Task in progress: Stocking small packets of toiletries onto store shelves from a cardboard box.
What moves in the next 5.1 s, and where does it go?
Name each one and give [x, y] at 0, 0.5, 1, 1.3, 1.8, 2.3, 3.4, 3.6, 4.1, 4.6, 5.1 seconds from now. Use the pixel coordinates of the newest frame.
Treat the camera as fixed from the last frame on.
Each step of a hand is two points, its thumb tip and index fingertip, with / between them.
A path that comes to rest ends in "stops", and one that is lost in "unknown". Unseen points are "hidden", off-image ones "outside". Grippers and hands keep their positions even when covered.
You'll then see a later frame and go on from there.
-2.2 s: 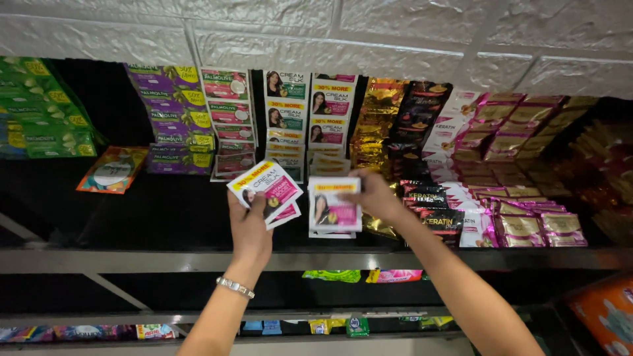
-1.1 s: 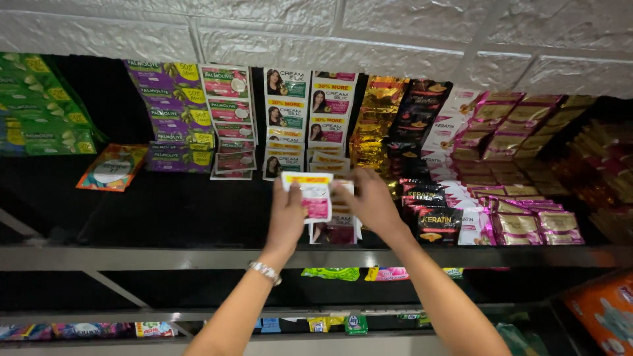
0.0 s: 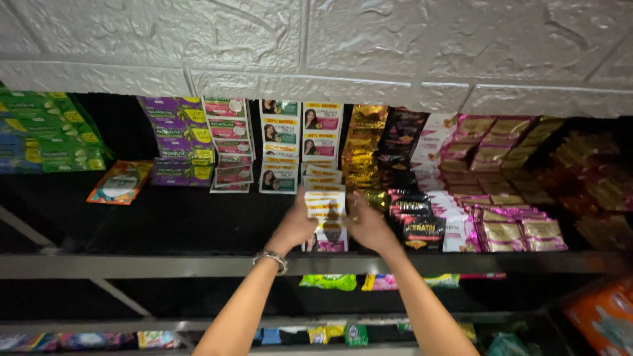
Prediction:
left hand: [314, 225]/[307, 191] [436, 348]/[451, 331] outside outside outside outside outside outside outside outside outside
right hand: [344, 220]/[350, 198] outside unknown

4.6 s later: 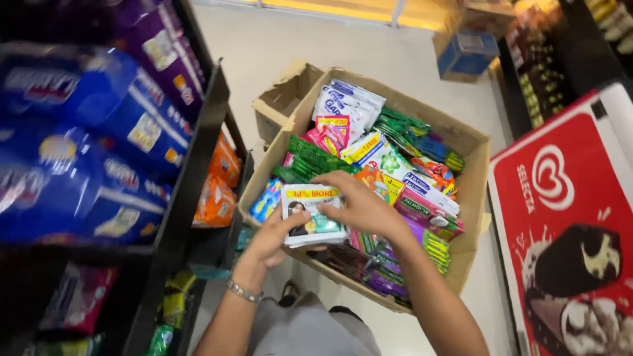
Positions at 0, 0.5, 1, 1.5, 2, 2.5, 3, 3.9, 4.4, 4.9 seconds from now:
stack of teal Cream Silk sachets: [313, 214] outside outside outside hidden hidden hidden hidden hidden hidden
left hand: [308, 214]/[312, 193] outside/[286, 342] outside outside unknown
right hand: [320, 209]/[315, 181] outside outside unknown

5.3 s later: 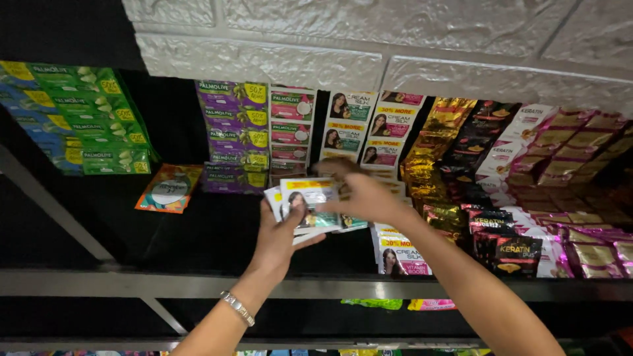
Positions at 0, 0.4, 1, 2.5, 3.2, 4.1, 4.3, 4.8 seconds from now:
stack of teal Cream Silk sachets: [300, 209] [285, 204] [293, 204] [305, 208] [326, 221] [298, 217] stops
teal Cream Silk sachet: [312, 204] [346, 204] [341, 220] [346, 216] hidden hidden hidden hidden
teal Cream Silk sachet: hidden hidden hidden hidden [341, 202] [346, 220] [343, 223] hidden
left hand: [298, 204]/[287, 197] [281, 203]/[274, 194] [285, 203]/[279, 195] [297, 206]/[288, 197] [310, 215]/[312, 198] [282, 213]/[278, 203] [279, 213]/[279, 203] [295, 219]/[291, 202]
right hand: [321, 198]/[323, 164] [353, 201]/[350, 180] [347, 237]/[336, 221] [347, 209]/[352, 201] [345, 198]/[342, 180] [351, 225]/[348, 204] [345, 240]/[333, 215] [330, 214]/[327, 192]

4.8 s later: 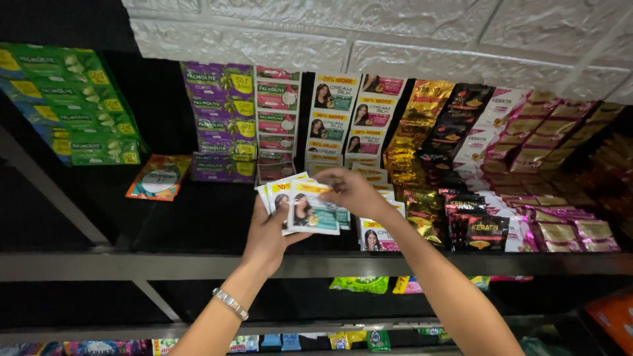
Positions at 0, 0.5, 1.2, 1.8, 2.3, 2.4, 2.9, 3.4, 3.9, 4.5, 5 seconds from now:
stack of teal Cream Silk sachets: [290, 204] [296, 203] [291, 197] [331, 222] [340, 228] [340, 228] [340, 228] hidden hidden hidden hidden
teal Cream Silk sachet: [315, 207] [337, 217] [333, 224] hidden hidden hidden hidden hidden hidden hidden hidden
left hand: [285, 202]/[281, 188] [288, 199]/[282, 186] [281, 196]/[277, 185] [318, 230]/[305, 211] [303, 258]/[306, 231] [305, 295]/[318, 265] outside outside outside outside outside
right hand: [319, 198]/[316, 179] [339, 199]/[339, 182] [345, 214]/[337, 195] [338, 221]/[336, 208] [408, 258]/[395, 258] [426, 278]/[418, 285] outside unknown

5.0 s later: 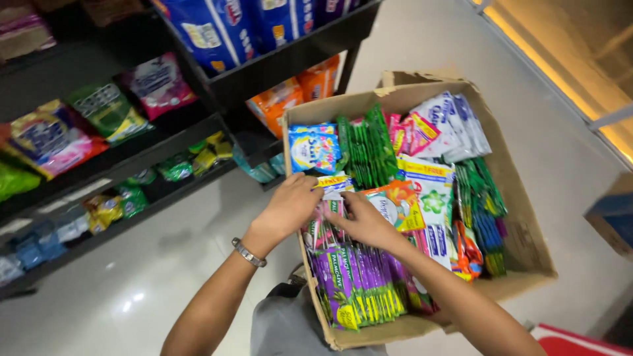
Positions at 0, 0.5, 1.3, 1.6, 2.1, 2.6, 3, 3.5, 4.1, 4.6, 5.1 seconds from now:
stack of pink Palmolive sachets: [325, 220] [322, 219] [350, 188] [289, 268] outside outside outside outside outside outside outside
left hand: [313, 207]/[316, 198] [325, 214]/[323, 194] [279, 193]/[295, 175] [270, 261]/[280, 235] outside outside outside outside outside outside outside
right hand: [328, 218]/[339, 201] [310, 233]/[330, 193] [355, 190]/[348, 155] [302, 302]/[264, 230] outside outside outside outside outside outside outside

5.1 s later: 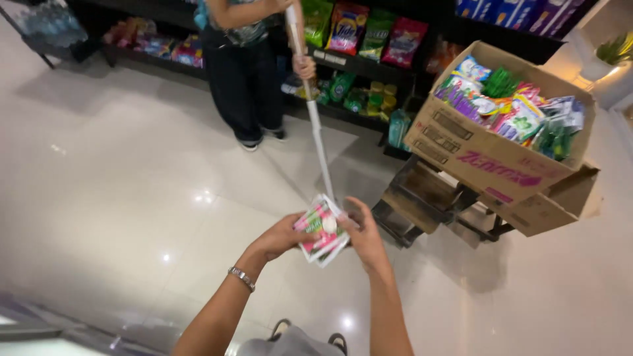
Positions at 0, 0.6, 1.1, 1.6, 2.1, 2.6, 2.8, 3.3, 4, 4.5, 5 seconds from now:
stack of pink Palmolive sachets: [322, 230] [188, 173] [11, 195] outside outside [40, 79] [87, 70] [175, 36] outside outside outside
left hand: [320, 241]/[325, 225] [187, 187]/[179, 180] [21, 193]/outside outside outside [40, 78]/[50, 67] [78, 62]/[105, 61] [169, 23]/[182, 33] outside outside outside
right hand: [341, 220]/[348, 200] [196, 161]/[191, 162] [15, 179]/[4, 192] outside outside [28, 67]/[39, 61] [84, 62]/[101, 62] [180, 34]/[195, 32] outside outside outside

